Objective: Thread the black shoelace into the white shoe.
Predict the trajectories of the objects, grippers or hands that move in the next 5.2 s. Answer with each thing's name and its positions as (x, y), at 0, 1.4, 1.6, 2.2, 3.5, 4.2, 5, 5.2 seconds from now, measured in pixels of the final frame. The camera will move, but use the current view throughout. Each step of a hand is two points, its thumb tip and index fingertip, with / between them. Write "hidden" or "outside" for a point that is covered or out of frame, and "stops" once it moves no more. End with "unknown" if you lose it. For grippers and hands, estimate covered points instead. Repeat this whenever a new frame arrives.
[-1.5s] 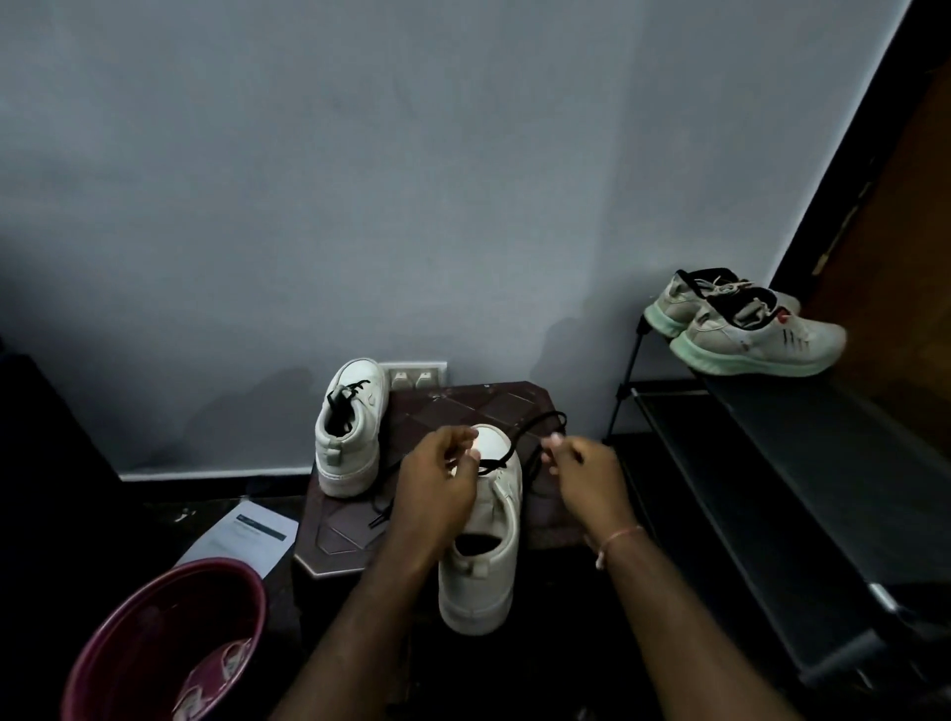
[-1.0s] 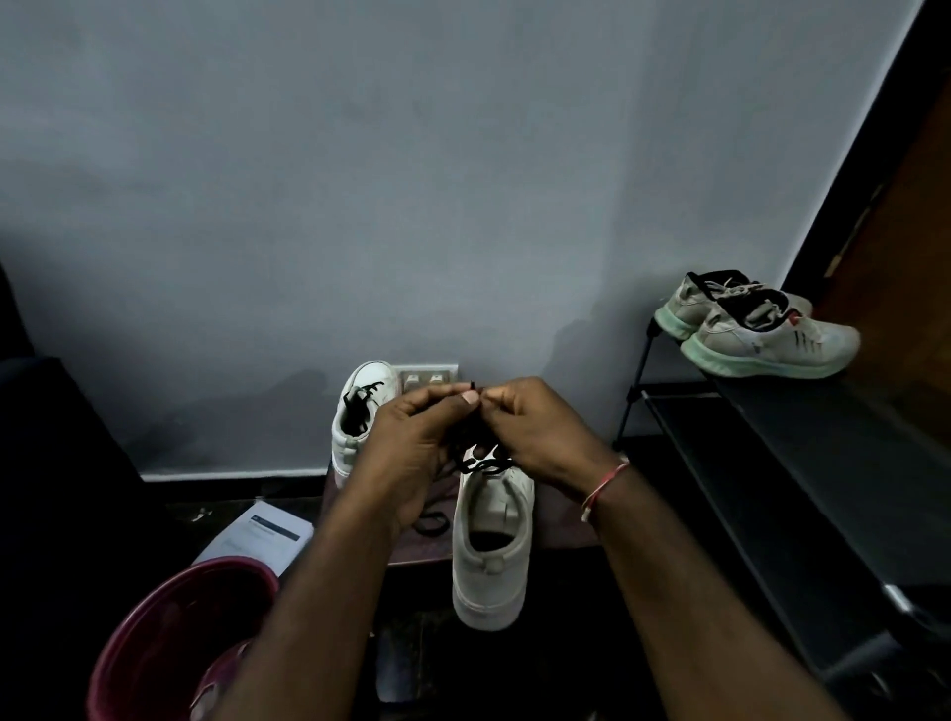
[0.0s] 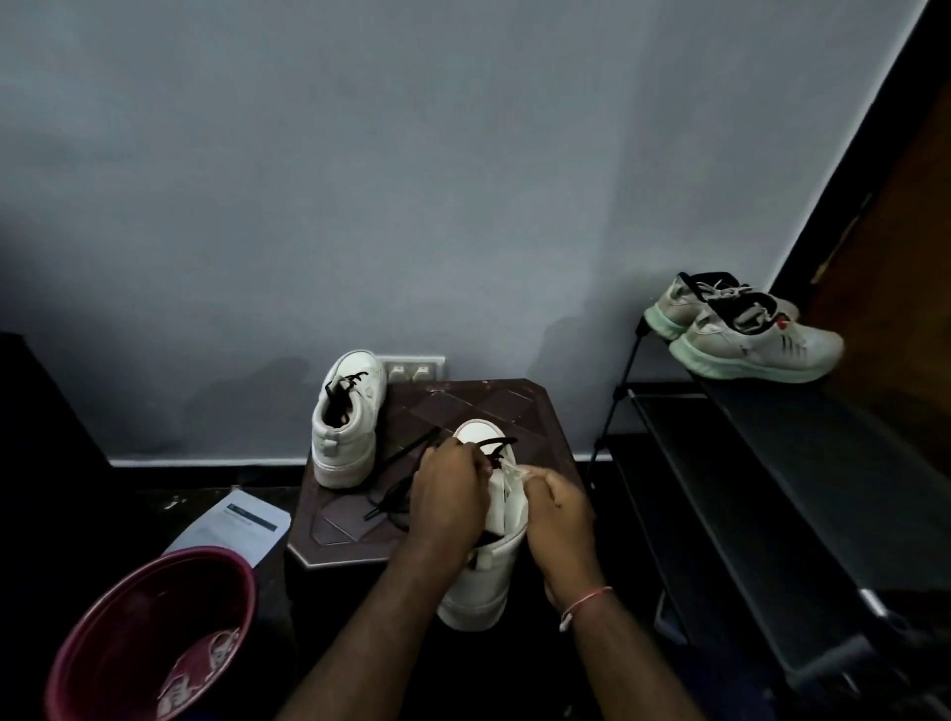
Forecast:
black shoelace: (409, 473) (409, 476) (406, 473) (405, 476) (541, 464) (454, 462) (431, 443) (418, 446)
left hand: (481, 466)/(489, 473) (500, 470)/(509, 466) (506, 472)/(514, 464) (493, 468)/(512, 451) (473, 475)/(483, 478) (403, 454)/(411, 448) (395, 425)/(401, 419) (402, 423)/(410, 418)
right hand: (527, 481)/(507, 473) (510, 474)/(506, 472) (528, 457)/(522, 460) (516, 480)/(513, 497) (679, 378)/(679, 386) (542, 468)/(549, 470) (492, 429)/(485, 433) (431, 418)/(426, 463)

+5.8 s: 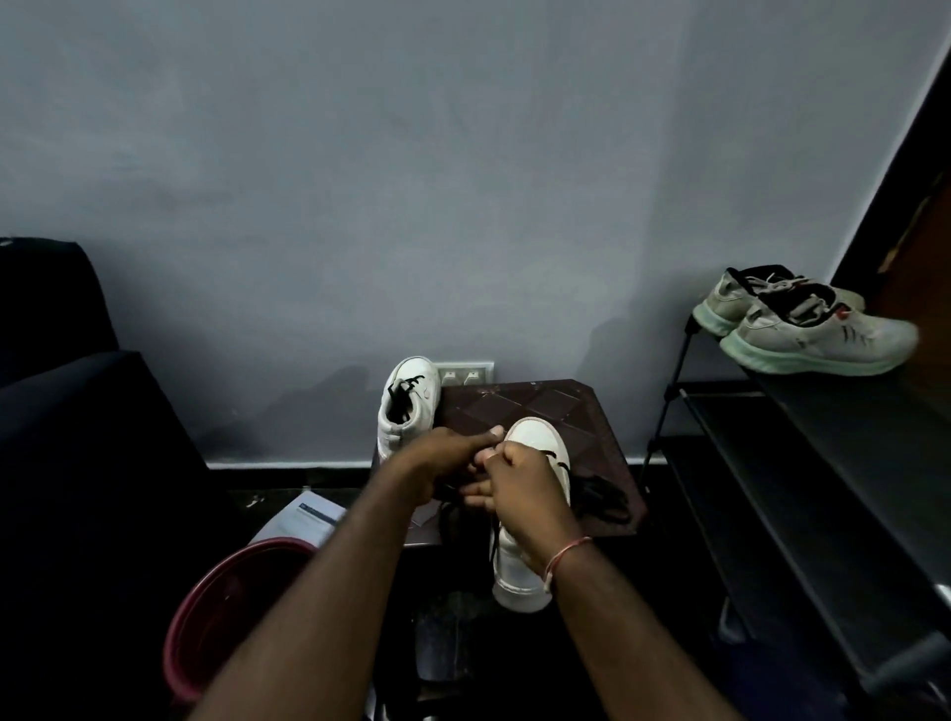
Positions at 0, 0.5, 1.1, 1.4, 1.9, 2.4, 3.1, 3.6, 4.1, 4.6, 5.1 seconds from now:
white sneaker: (528, 520) (538, 500) (517, 496) (521, 484) stops
black shoelace: (483, 479) (498, 454) (451, 479) (472, 474) (486, 454) (457, 489) (440, 491) (443, 505) (487, 484) (499, 350) (522, 439)
left hand: (506, 428)/(485, 462) (478, 461)/(485, 461) (462, 421)/(477, 430) (472, 402)/(482, 407) (481, 440)/(492, 469) (410, 444)/(419, 447) (474, 488)/(496, 523) (382, 479)/(400, 504) (491, 504)/(493, 503) (472, 309)/(460, 272) (523, 486)/(525, 444)
right hand: (486, 451)/(471, 467) (464, 452)/(474, 476) (496, 417)/(514, 451) (470, 419)/(444, 436) (489, 483)/(480, 504) (486, 525)/(477, 550) (470, 520)/(469, 543) (503, 509)/(501, 536) (498, 452)/(497, 472) (587, 314)/(580, 321) (550, 444)/(535, 459)

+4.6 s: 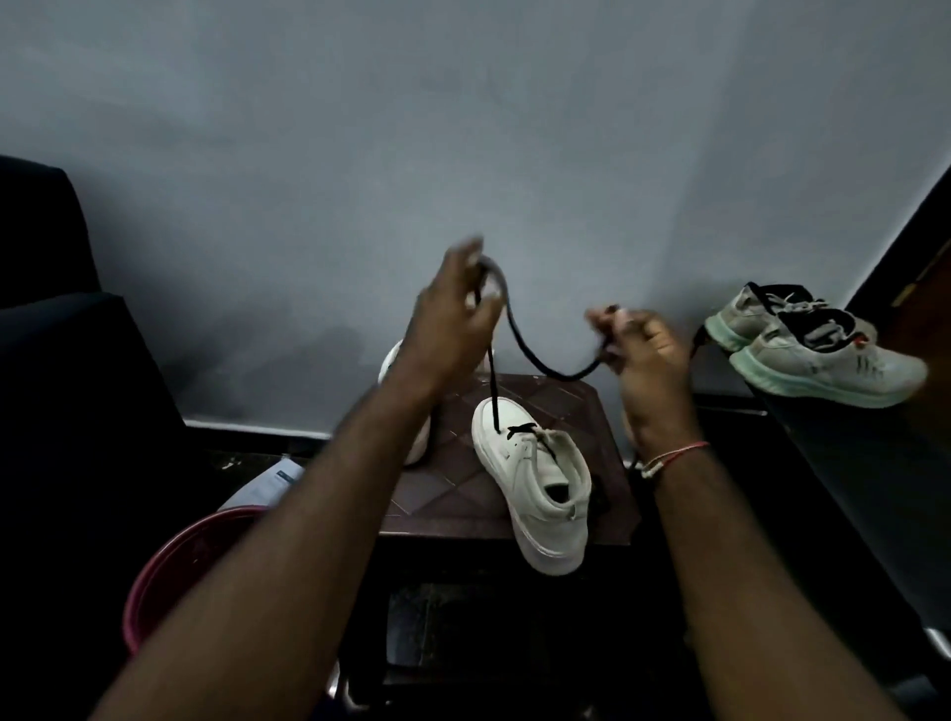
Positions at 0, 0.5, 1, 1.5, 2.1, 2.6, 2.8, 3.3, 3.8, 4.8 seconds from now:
white sneaker: (535, 483) (540, 501) (543, 532) (553, 527) (553, 525) (547, 537) (541, 539) (543, 549) (544, 547) (552, 530)
black shoelace: (517, 342) (526, 436) (562, 437) (559, 456) (557, 468) (552, 464) (555, 456) (571, 464) stops
left hand: (494, 294)/(486, 253) (524, 486)/(529, 442) (514, 478)/(505, 477) (514, 495)/(518, 491) (512, 503)/(518, 499) (507, 481)/(511, 481) (505, 468)/(510, 459) (520, 475)/(512, 470) (512, 478)/(513, 473) (513, 461)/(506, 449)
right hand: (615, 315)/(608, 321) (554, 445)/(537, 459) (603, 401)/(600, 395) (549, 468)/(556, 468) (544, 482)/(550, 483) (527, 482)/(533, 484) (525, 479)/(534, 483) (523, 479)/(527, 499) (523, 510)/(529, 473) (530, 489)/(533, 472)

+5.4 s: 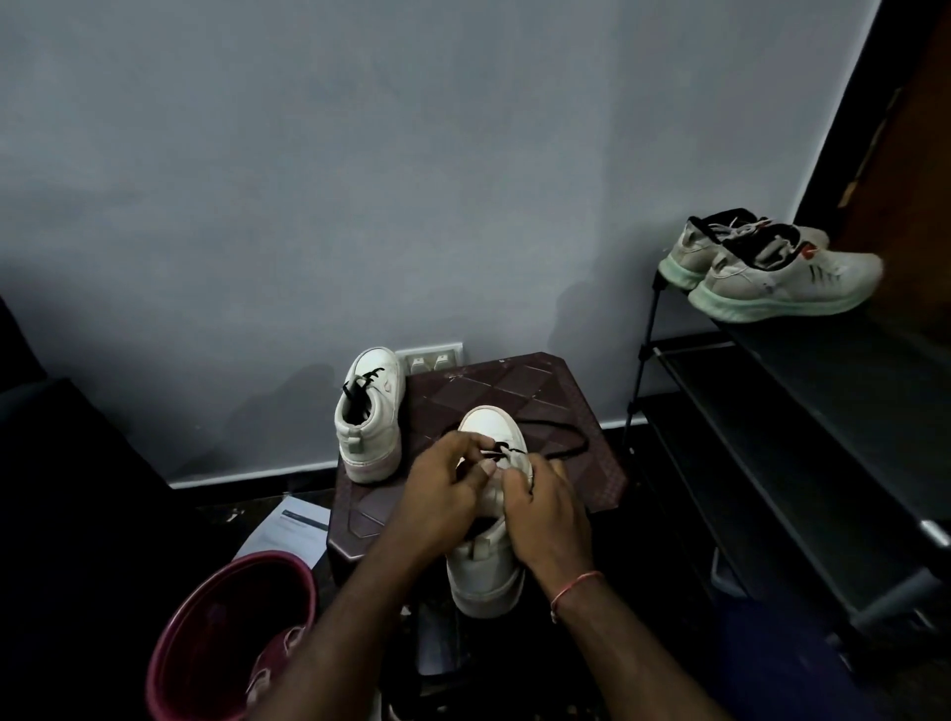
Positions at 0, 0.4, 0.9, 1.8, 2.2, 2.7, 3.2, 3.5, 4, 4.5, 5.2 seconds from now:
white sneaker: (490, 514) (495, 513) (484, 515) (499, 497) stops
black shoelace: (520, 449) (512, 440) (486, 441) (481, 435) (483, 439) (486, 417) (483, 436) (478, 430) (480, 440) stops
left hand: (489, 462)/(487, 469) (501, 467)/(502, 476) (471, 432)/(470, 450) (456, 416)/(449, 434) (463, 456)/(448, 446) (467, 368)/(476, 393) (458, 421)/(446, 432) (458, 393)/(446, 431) (454, 426)/(435, 436) (477, 447)/(451, 479) (484, 454)/(481, 452)
right hand: (510, 466)/(509, 465) (532, 364)/(527, 379) (481, 468)/(474, 420) (515, 460)/(522, 422) (514, 461)/(509, 436) (517, 463)/(506, 445) (516, 454)/(508, 435) (516, 456)/(509, 435) (512, 459)/(506, 437) (513, 455)/(506, 439) (504, 432)/(488, 437)

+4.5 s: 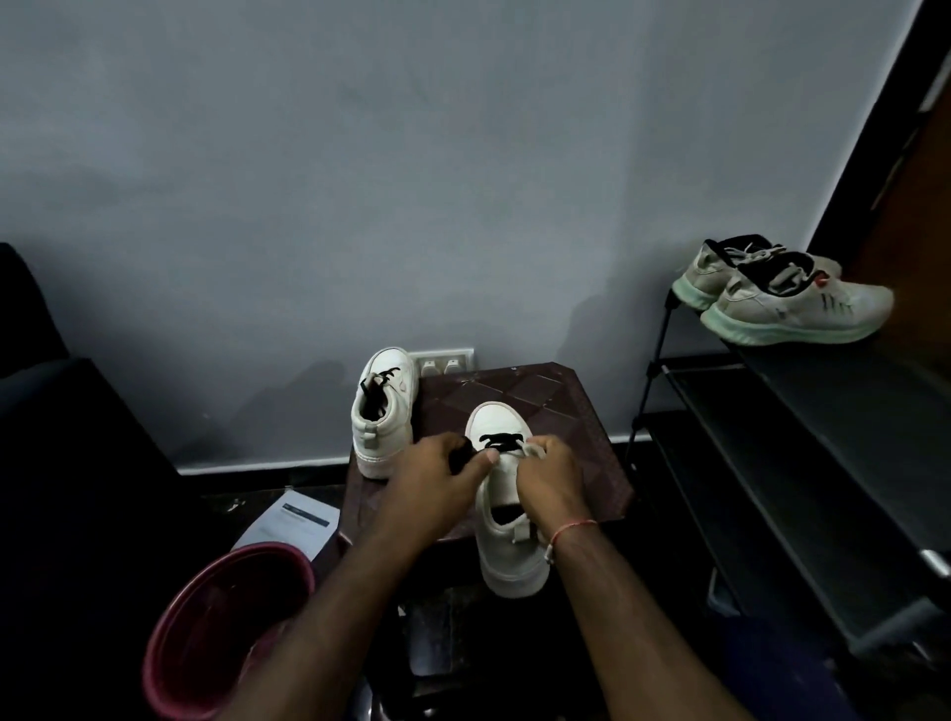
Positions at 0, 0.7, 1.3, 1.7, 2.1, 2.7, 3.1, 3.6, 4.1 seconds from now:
black shoelace: (492, 444) (495, 448) (489, 445) (495, 448) (486, 439) (480, 436) (553, 416) (507, 450) (480, 440)
left hand: (493, 450)/(466, 479) (499, 457)/(494, 455) (492, 442)/(472, 462) (492, 455)/(474, 476) (446, 408)/(457, 417) (474, 388)/(496, 416) (535, 300)/(536, 269) (497, 461)/(486, 461) (465, 448)/(475, 458)
right hand: (525, 460)/(518, 444) (517, 437)/(501, 441) (506, 471)/(513, 454) (534, 447)/(534, 437) (521, 432)/(530, 421) (501, 407)/(500, 395) (628, 295)/(631, 282) (511, 406)/(509, 414) (489, 444)/(482, 442)

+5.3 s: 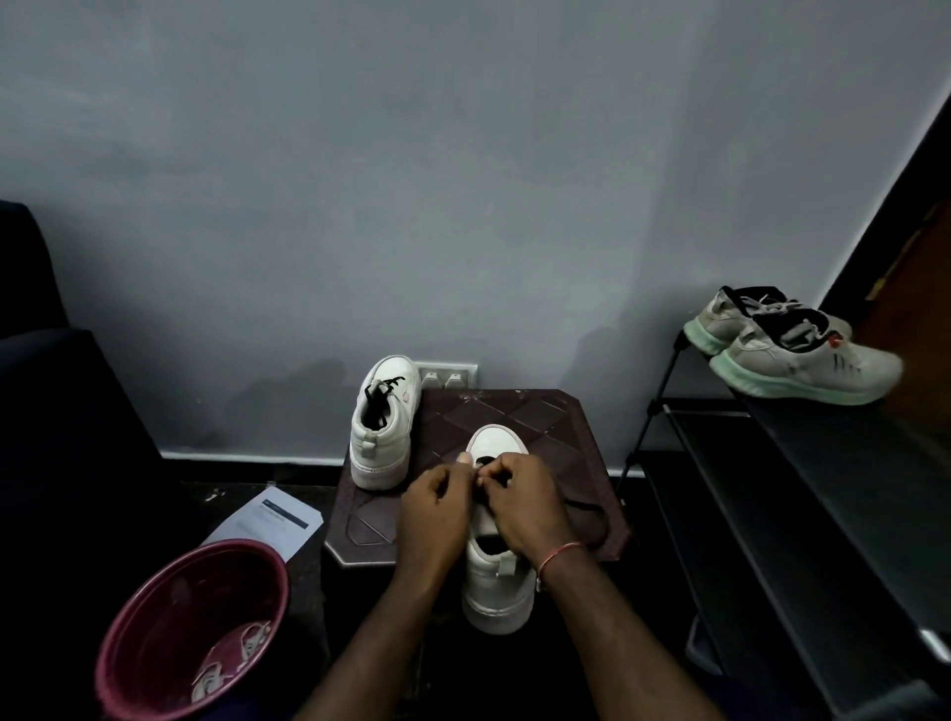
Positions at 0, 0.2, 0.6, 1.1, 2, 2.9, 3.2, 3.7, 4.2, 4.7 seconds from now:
black shoelace: (487, 465) (486, 464) (471, 468) (477, 467) (481, 465) (481, 465) (482, 468) (452, 447) (482, 469) (451, 456)
left hand: (467, 460)/(478, 491) (469, 473)/(476, 477) (416, 405)/(429, 419) (469, 479)/(471, 494) (470, 464)/(474, 473) (455, 426)/(465, 442) (458, 464)/(454, 490) (412, 377)/(427, 390) (471, 433)/(463, 459) (415, 388)/(427, 396)
right hand: (477, 479)/(474, 487) (478, 479)/(477, 485) (480, 478)/(479, 487) (481, 479)/(480, 485) (478, 477)/(478, 485) (490, 488)/(489, 453) (488, 489)/(488, 454) (488, 492)/(488, 454) (494, 496)/(499, 453) (479, 500)/(487, 461)

